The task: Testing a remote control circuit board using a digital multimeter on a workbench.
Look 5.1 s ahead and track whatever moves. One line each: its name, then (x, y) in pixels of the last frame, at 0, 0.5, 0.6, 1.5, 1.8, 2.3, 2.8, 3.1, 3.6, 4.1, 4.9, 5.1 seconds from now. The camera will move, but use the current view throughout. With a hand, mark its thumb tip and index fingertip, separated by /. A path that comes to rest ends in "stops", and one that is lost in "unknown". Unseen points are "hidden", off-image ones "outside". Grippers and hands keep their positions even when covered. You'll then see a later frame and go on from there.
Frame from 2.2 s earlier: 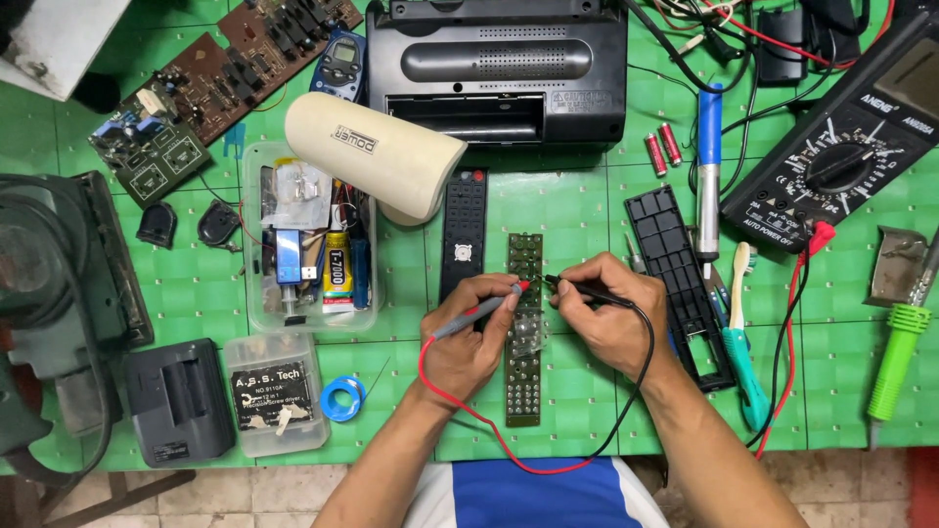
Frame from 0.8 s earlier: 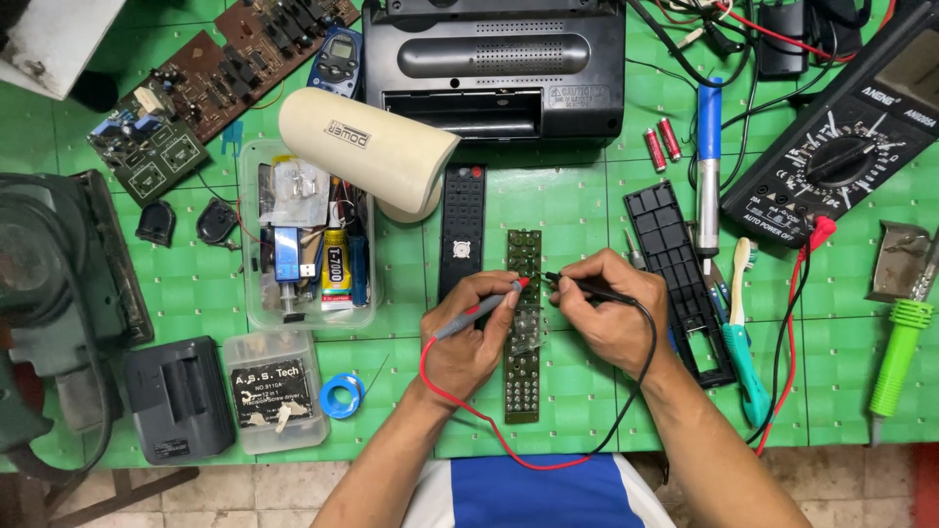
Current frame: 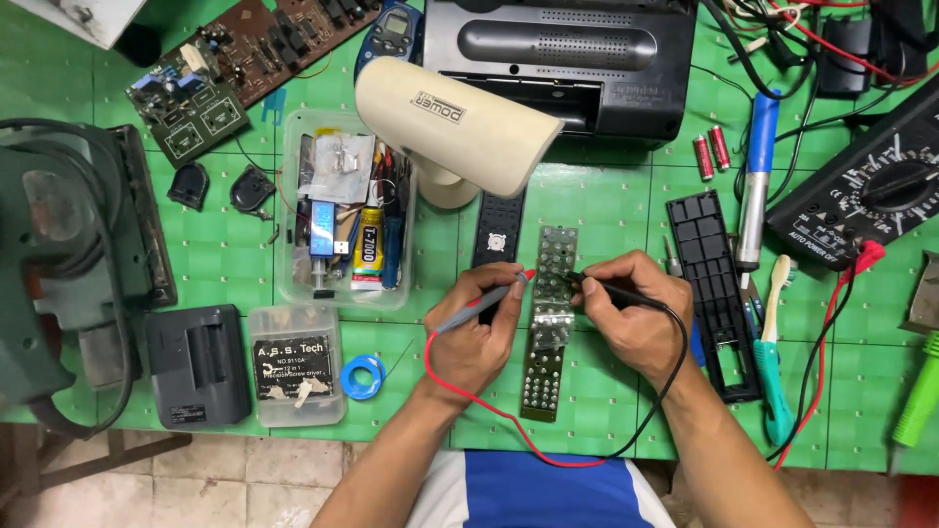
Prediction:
red and grey multimeter probe: (483, 302) (481, 302) (481, 302) (484, 302) (483, 303) (480, 305) (493, 302) (494, 302) (496, 303) (497, 302) (509, 302) (517, 300)
left hand: (516, 278)/(512, 280) (512, 277)/(509, 281) (514, 276)/(512, 280) (518, 278)/(516, 282) (518, 279)/(515, 283) (513, 278)/(512, 281) (527, 280)/(524, 284) (530, 282)/(525, 284) (531, 282)/(529, 283) (531, 282)/(529, 283) (544, 283)/(542, 285) (554, 281)/(553, 281)

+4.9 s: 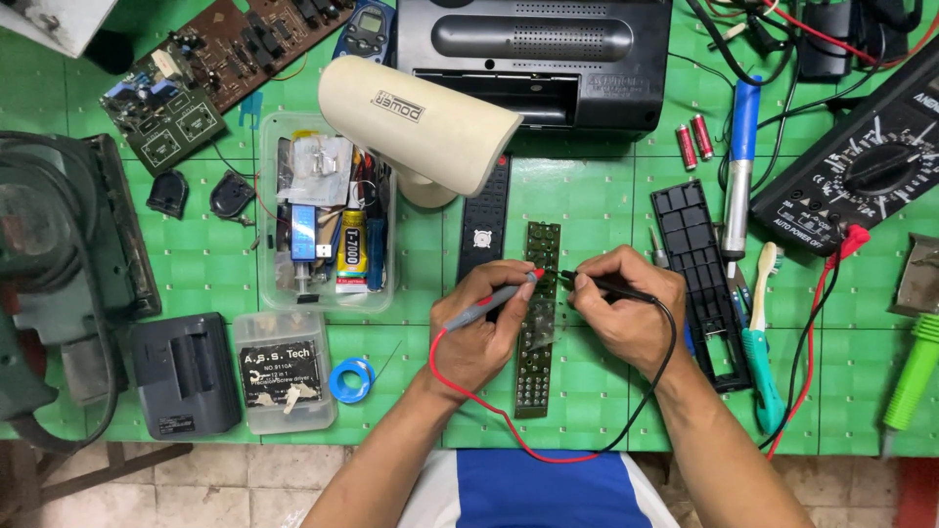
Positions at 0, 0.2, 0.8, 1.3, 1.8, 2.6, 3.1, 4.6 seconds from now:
red and grey multimeter probe: (491, 301) (500, 298) (498, 294) (487, 291) (449, 312) (452, 312) (455, 313) (461, 314)
black multimeter probe: (607, 286) (609, 287) (609, 287) (611, 288) (595, 293) (583, 290) stops
left hand: (527, 280)/(524, 282) (536, 278)/(536, 278) (533, 277)/(531, 278) (523, 272)/(520, 276) (483, 290)/(481, 290) (486, 289)/(482, 291) (491, 290)/(485, 293) (494, 290)/(492, 294)
right hand: (579, 276)/(583, 278) (579, 276)/(583, 278) (581, 277)/(586, 279) (581, 278)/(585, 281) (563, 283)/(568, 279) (551, 281)/(556, 281) stops

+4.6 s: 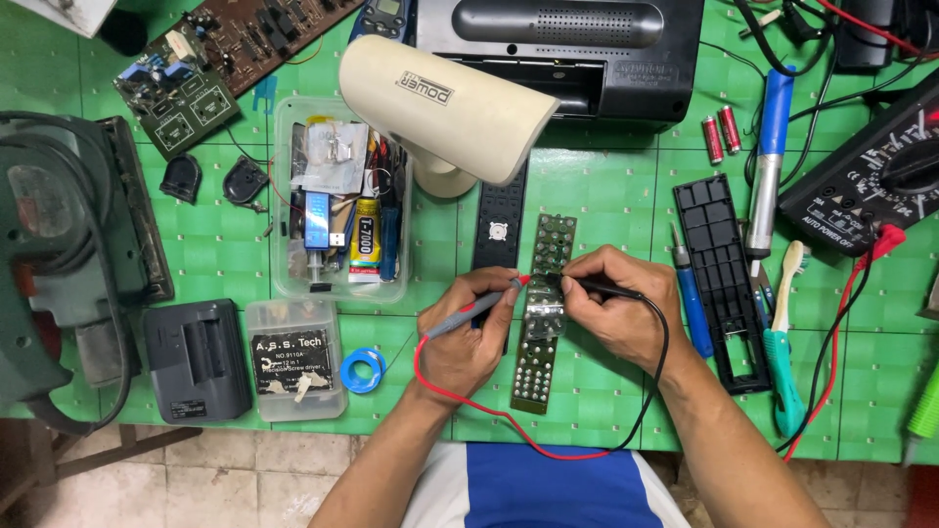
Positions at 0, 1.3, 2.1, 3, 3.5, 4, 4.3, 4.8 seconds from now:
red and grey multimeter probe: (475, 307) (482, 307) (484, 307) (496, 297) stops
black multimeter probe: (597, 286) (611, 289) (608, 290) (626, 292) stops
left hand: (511, 283)/(508, 287) (520, 284)/(515, 290) (521, 285)/(518, 289) (534, 279)/(530, 281) stops
right hand: (563, 278)/(569, 277) (580, 277)/(583, 278) (576, 277)/(583, 282) (594, 282)/(598, 284) (586, 283)/(591, 286) stops

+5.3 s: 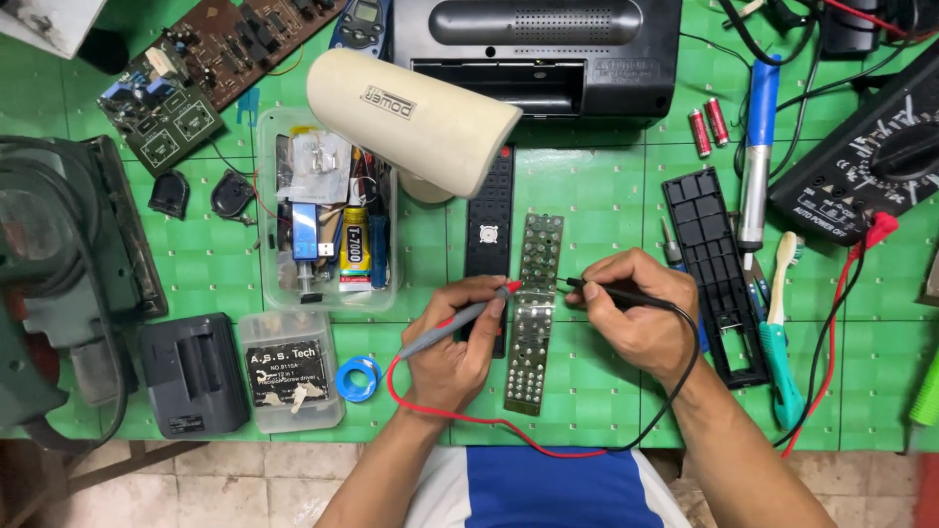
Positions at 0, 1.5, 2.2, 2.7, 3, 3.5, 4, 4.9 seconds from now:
black multimeter probe: (621, 295) (587, 289) stops
right hand: (582, 285)/(585, 286) (551, 284)/(555, 282) stops

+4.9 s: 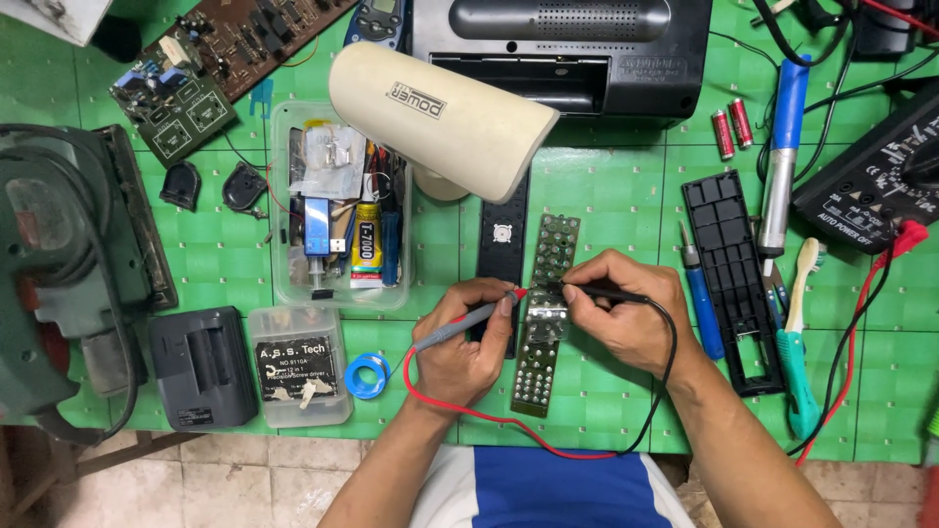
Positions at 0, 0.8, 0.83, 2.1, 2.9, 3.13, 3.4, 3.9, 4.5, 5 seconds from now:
red and grey multimeter probe: (469, 320) (474, 325) (474, 325) (493, 310) (502, 296) (501, 298) (502, 297) (503, 294) (504, 296) (492, 293)
black multimeter probe: (602, 293) (629, 299) (629, 298) (633, 299) (631, 301) (631, 300) (631, 300) (630, 300) (630, 299) (637, 301)
left hand: (505, 294)/(501, 296) (519, 302)/(513, 306) (517, 301)/(511, 304) (537, 289)/(528, 293) (543, 280)/(536, 283) (541, 282)/(536, 284) (543, 282)/(536, 286) (545, 284)/(539, 287) (549, 286)/(542, 289) (535, 281)/(528, 284)
right hand: (567, 289)/(570, 285) (590, 290)/(595, 290) (591, 290)/(596, 291) (591, 292)/(599, 295) stops

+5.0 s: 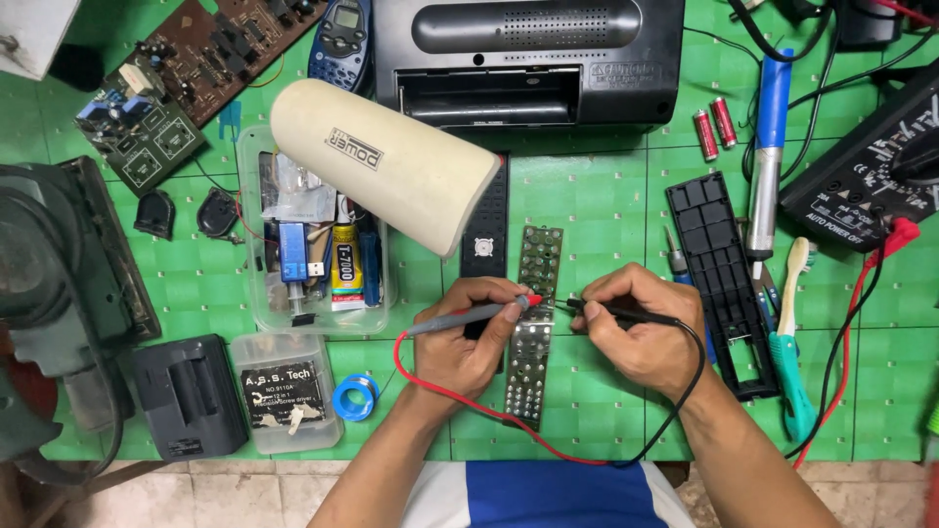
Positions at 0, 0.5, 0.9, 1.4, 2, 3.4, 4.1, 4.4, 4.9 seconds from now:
red and grey multimeter probe: (472, 314) (456, 334) (458, 329) (460, 328) (450, 330) (482, 321) (484, 320) (452, 326) (441, 337)
black multimeter probe: (624, 312) (605, 309) (601, 309) (599, 310) (609, 310) (615, 310) (615, 311) (619, 304) (590, 304)
left hand: (516, 300)/(509, 303) (503, 311)/(495, 314) (501, 308)/(494, 309) (500, 308)/(494, 307) (494, 307)/(489, 309) (520, 305)/(517, 308) (523, 304)/(519, 309) (497, 302)/(493, 304) (480, 311)/(476, 312)
right hand: (582, 305)/(588, 308) (568, 304)/(574, 303) (566, 302)/(569, 303) (568, 303)/(568, 303) (574, 304)/(579, 303) (580, 301)/(584, 306) (581, 300)/(588, 305) (579, 295)/(584, 297) (556, 301)/(561, 297)

